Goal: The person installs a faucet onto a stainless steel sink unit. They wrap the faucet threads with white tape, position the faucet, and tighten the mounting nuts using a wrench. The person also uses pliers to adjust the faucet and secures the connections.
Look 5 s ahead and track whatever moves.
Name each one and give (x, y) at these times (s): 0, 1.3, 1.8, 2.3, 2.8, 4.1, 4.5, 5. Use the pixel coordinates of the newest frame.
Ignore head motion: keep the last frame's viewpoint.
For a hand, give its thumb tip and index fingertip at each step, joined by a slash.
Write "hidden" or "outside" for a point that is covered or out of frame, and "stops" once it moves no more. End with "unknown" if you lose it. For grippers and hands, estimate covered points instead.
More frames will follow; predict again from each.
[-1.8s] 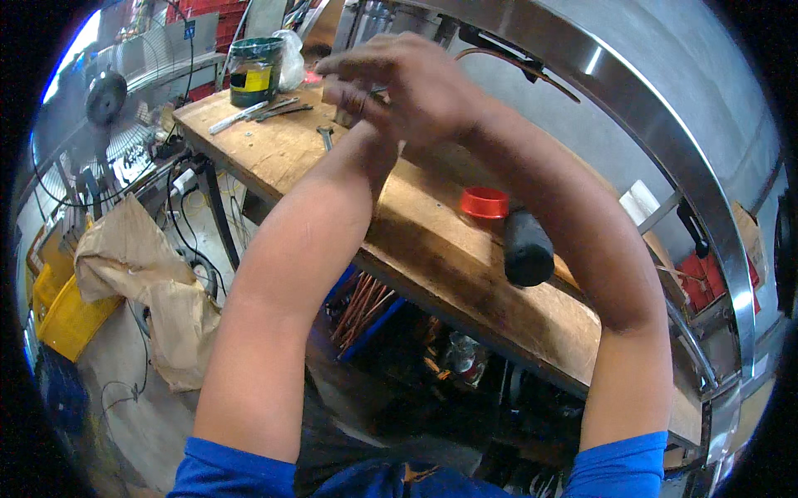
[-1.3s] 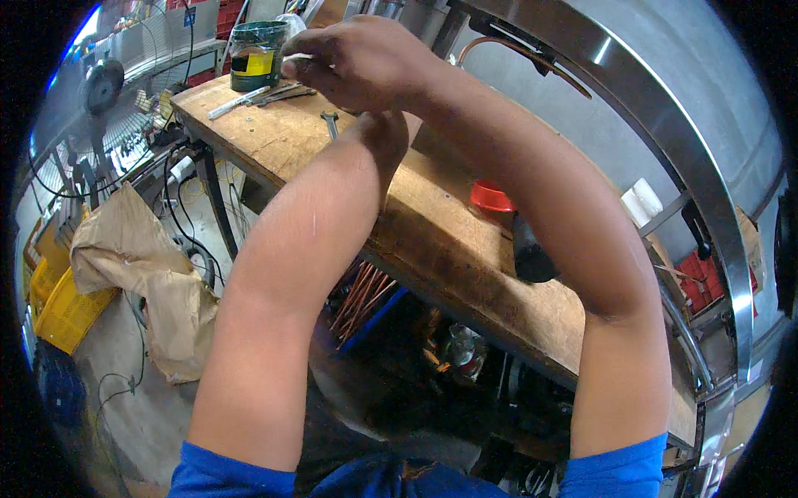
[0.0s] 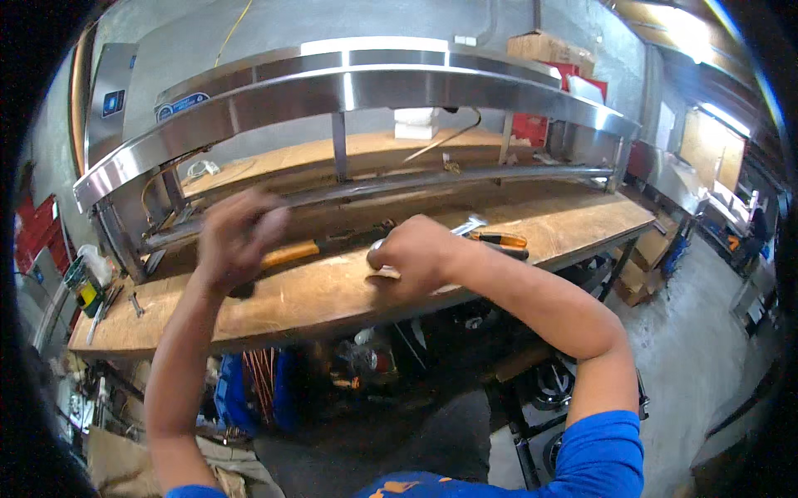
white thread seal tape roll: (380, 255) (400, 232) stops
left hand: (274, 216)/(271, 212) (397, 100)/(389, 101) (393, 91)/(385, 94) (396, 92)/(388, 96) (398, 93)/(389, 97) (425, 100)/(415, 107) (412, 96)/(405, 91) (409, 98)/(404, 91)
right hand: (373, 284)/(381, 270) (398, 118)/(400, 110) (393, 119)/(398, 105) (393, 115)/(403, 94) (396, 110)/(405, 89) (401, 111)/(405, 97) (406, 104)/(413, 85) (406, 99)/(415, 84)

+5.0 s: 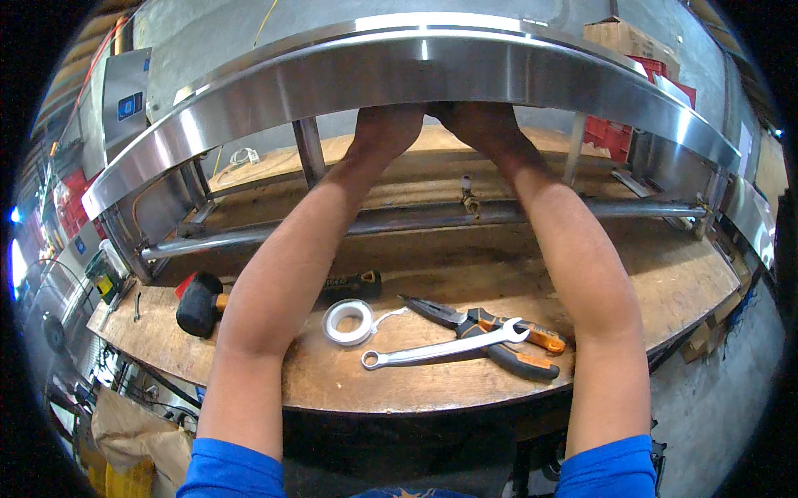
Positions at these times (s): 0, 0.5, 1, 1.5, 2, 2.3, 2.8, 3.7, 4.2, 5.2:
bent copper tube: hidden hidden hidden hidden hidden hidden (471, 117) (471, 109) (488, 116) (469, 138)
small metal flare nut: hidden hidden hidden hidden hidden hidden hidden (456, 167) (472, 172) hidden
left hand: (424, 95)/(420, 84) (420, 100)/(420, 86) (434, 92)/(434, 97) (454, 106)/(452, 115) (486, 102)/(483, 113) (484, 109)/(483, 123) (465, 177)/(450, 168) (464, 123)/(453, 155) (482, 131)/(468, 158) (483, 165)/(454, 171)
right hand: (417, 97)/(433, 73) (422, 98)/(436, 72) (436, 109)/(449, 90) (460, 113)/(470, 102) (491, 122)/(493, 106) (488, 126)/(493, 98) (489, 121)/(492, 100) (506, 113)/(514, 92) (519, 107)/(528, 95) (461, 125)/(471, 115)

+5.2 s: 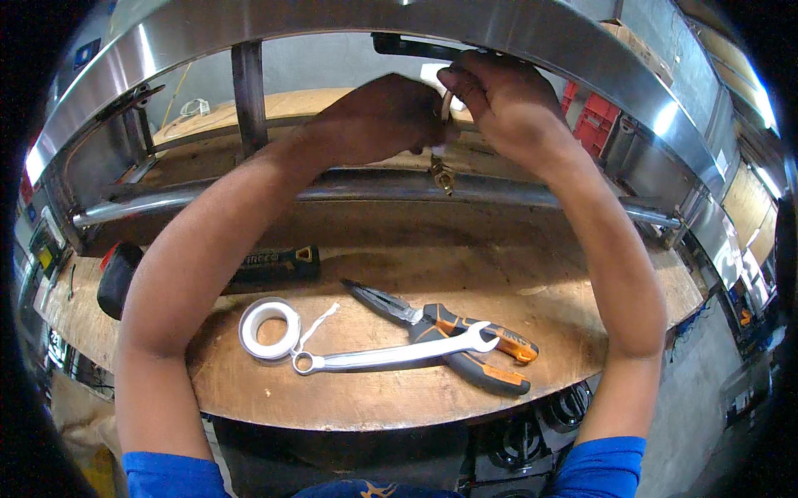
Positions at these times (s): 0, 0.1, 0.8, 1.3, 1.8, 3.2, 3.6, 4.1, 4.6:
bent copper tube: (448, 97) (447, 99) (445, 104) (443, 100) (443, 100) (452, 73) (452, 79) (472, 71) (480, 72)
left hand: (461, 131)/(421, 135) (450, 144)/(409, 146) (454, 137)/(419, 151) (454, 148)/(424, 153) (447, 146)/(416, 148) (451, 100)/(438, 128) (453, 109)/(437, 138) (461, 69)/(451, 109) (482, 73)/(462, 116)
right hand: (441, 80)/(455, 72) (442, 77)/(453, 67) (442, 74)/(457, 75) (442, 71)/(447, 56) (439, 70)/(443, 63) (462, 64)/(473, 47) (458, 75)/(469, 65) (476, 62)/(477, 45) (489, 60)/(491, 49)

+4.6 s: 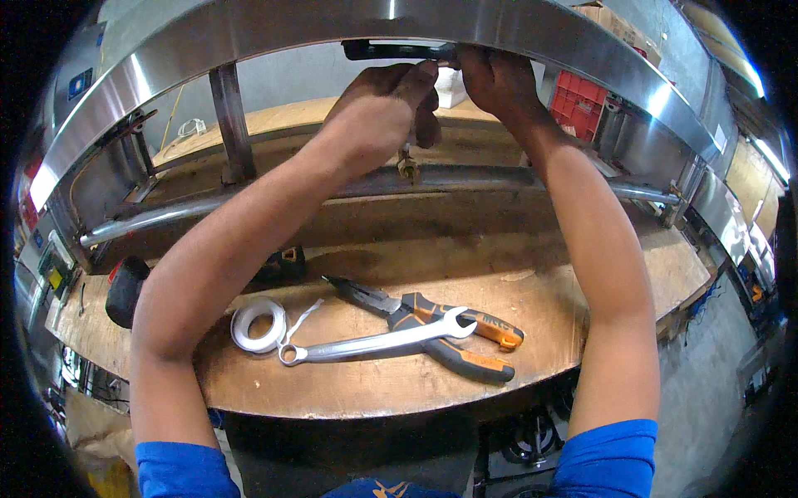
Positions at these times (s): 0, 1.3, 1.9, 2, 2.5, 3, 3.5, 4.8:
bent copper tube: (443, 65) (432, 73) (421, 76) (420, 76) (419, 75) (414, 82) (412, 86) (412, 94)
left hand: (437, 65)/(427, 110) (424, 71)/(431, 109) (420, 133)/(393, 129) (425, 135)/(402, 135) (418, 145)/(390, 143) (417, 146)/(381, 146) (416, 136)/(405, 152) (424, 143)/(403, 126)
right hand: (453, 52)/(455, 42) (431, 65)/(440, 46) (428, 60)/(453, 71) (424, 58)/(450, 67) (432, 63)/(463, 69) (408, 73)/(424, 66) (410, 74)/(423, 70) (398, 84)/(431, 78)

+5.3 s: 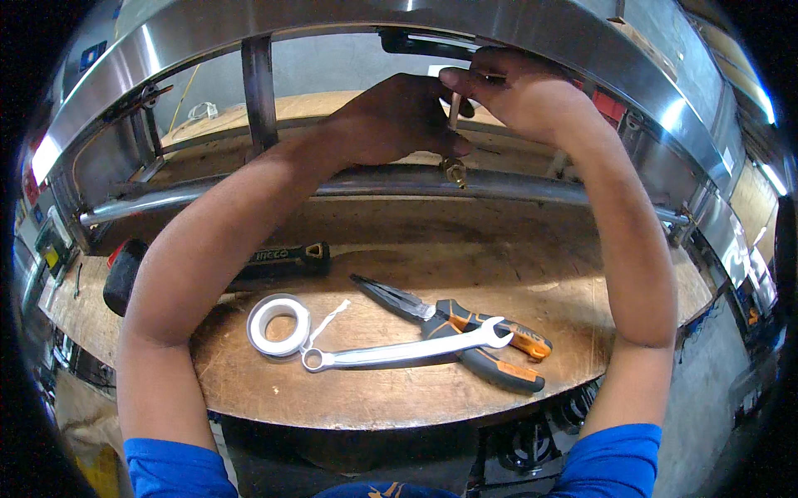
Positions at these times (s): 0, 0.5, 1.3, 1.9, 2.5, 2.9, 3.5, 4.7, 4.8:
silver combination wrench: (407, 351) (407, 351) (540, 156) (547, 150) (467, 189) (396, 122) (456, 132) (393, 162) (354, 140)
bent copper tube: (456, 97) (476, 77) (482, 76) stops
left hand: (460, 154)/(453, 118) (481, 153)/(477, 125) (484, 109)/(484, 136) (479, 137)/(474, 145) (484, 102)/(474, 134) (413, 117)/(389, 109) (437, 135)/(442, 134) (469, 150)/(451, 158) (449, 150)/(441, 143)
right hand: (442, 81)/(472, 78) (434, 328)/(399, 248) (578, 157)/(572, 147) (575, 147)/(561, 134) (450, 196)/(446, 170) (399, 141)/(398, 134) (478, 127)/(479, 118) (386, 205)/(335, 147) (357, 195)/(315, 140)

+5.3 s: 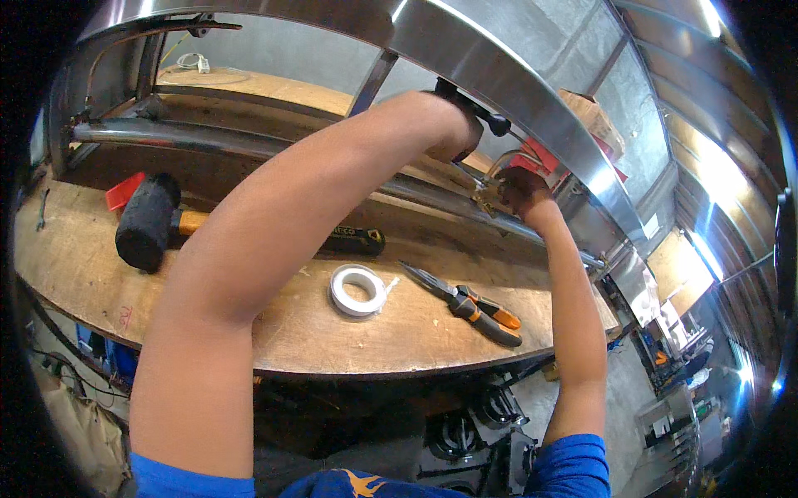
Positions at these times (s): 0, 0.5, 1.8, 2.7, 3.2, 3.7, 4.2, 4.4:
silver combination wrench: (465, 168) (439, 136) (503, 197) (541, 220) (496, 188) (509, 195) (517, 209) hidden
left hand: (444, 150)/(441, 149) (421, 130)/(417, 124) (486, 224)/(444, 196) (488, 220)/(451, 195) (482, 220)/(423, 211) (493, 243)/(491, 218) (524, 255)/(509, 228) (539, 264)/(520, 235)
right hand: (504, 189)/(499, 178) (429, 158)/(414, 124) (506, 196)/(513, 198) (568, 242)/(561, 231) (517, 201)/(505, 190) (533, 220)/(529, 205) (535, 232)/(544, 234) (529, 233)/(536, 215)

